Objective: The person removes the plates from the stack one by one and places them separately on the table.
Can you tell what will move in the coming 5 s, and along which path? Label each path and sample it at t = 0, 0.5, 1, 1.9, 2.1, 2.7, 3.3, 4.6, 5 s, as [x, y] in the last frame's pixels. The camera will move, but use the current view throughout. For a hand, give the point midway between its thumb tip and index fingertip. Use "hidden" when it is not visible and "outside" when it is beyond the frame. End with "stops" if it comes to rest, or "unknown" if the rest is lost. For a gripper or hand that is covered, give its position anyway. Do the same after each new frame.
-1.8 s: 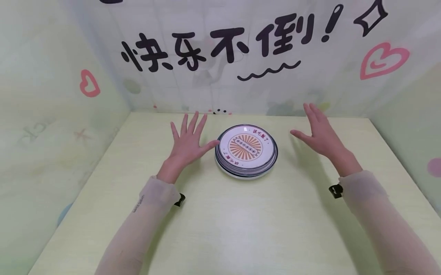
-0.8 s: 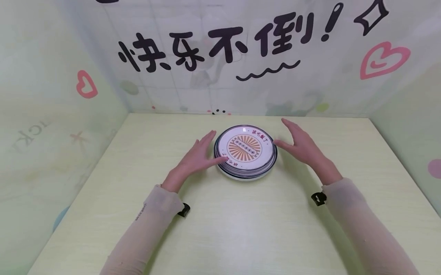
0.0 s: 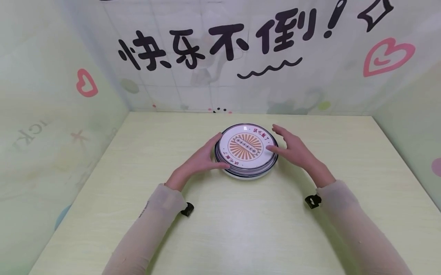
white plate with orange sunburst: [246, 146] [246, 145] [247, 146] [249, 147] [250, 147] [256, 149] [258, 150] [289, 128] [305, 122]
right hand: [264, 136] [262, 142] [262, 142] [265, 140] [266, 140] [273, 141] [278, 143] [309, 130] [324, 127]

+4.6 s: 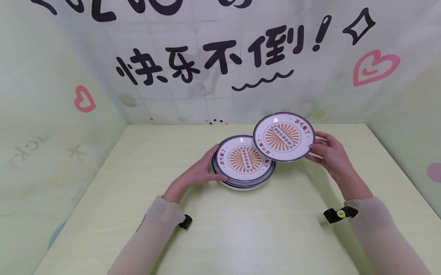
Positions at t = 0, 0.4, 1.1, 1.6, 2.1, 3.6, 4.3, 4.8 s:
white plate with orange sunburst: [283, 137] [298, 130] [323, 124] [334, 124] [342, 126] [351, 137] stops
right hand: [303, 138] [317, 135] [341, 134] [352, 135] [360, 137] [366, 146] [364, 149] unknown

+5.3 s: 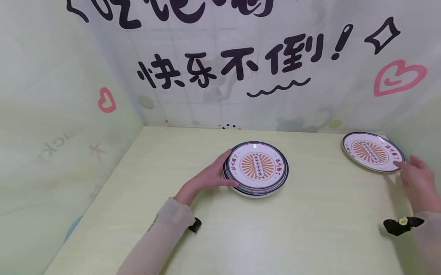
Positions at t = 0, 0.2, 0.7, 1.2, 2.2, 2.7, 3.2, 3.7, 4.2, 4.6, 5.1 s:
white plate with orange sunburst: [257, 166] [257, 166] [257, 166] [257, 166] [257, 166] [257, 166] [259, 167] [259, 167] [262, 168] stops
right hand: [398, 158] [397, 152] [362, 141] [323, 140] [279, 155] [274, 160] [276, 161] [277, 161] [279, 160] [282, 160] [284, 162]

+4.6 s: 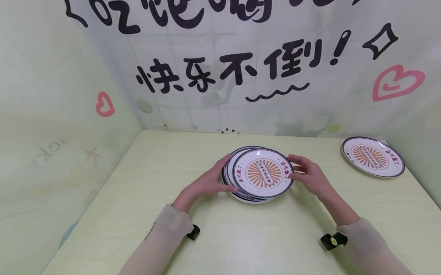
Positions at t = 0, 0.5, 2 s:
white plate with orange sunburst: [263, 173] [265, 174] [276, 167]
right hand: [282, 164] [283, 166] [295, 162]

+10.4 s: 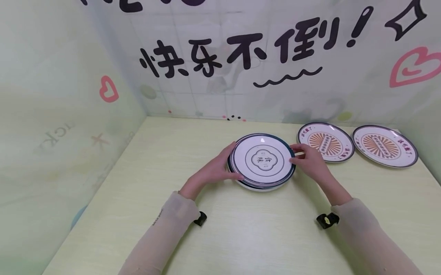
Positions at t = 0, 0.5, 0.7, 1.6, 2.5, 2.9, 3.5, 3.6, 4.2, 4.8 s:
white plate with black flower emblem: [264, 159] [264, 159] [265, 159] [268, 160] [275, 161] [277, 161] [281, 160] [281, 159] [287, 158] [293, 156]
right hand: [283, 153] [283, 153] [283, 153] [286, 153] [294, 152] [296, 152] [300, 151] [301, 150] [306, 150] [313, 150]

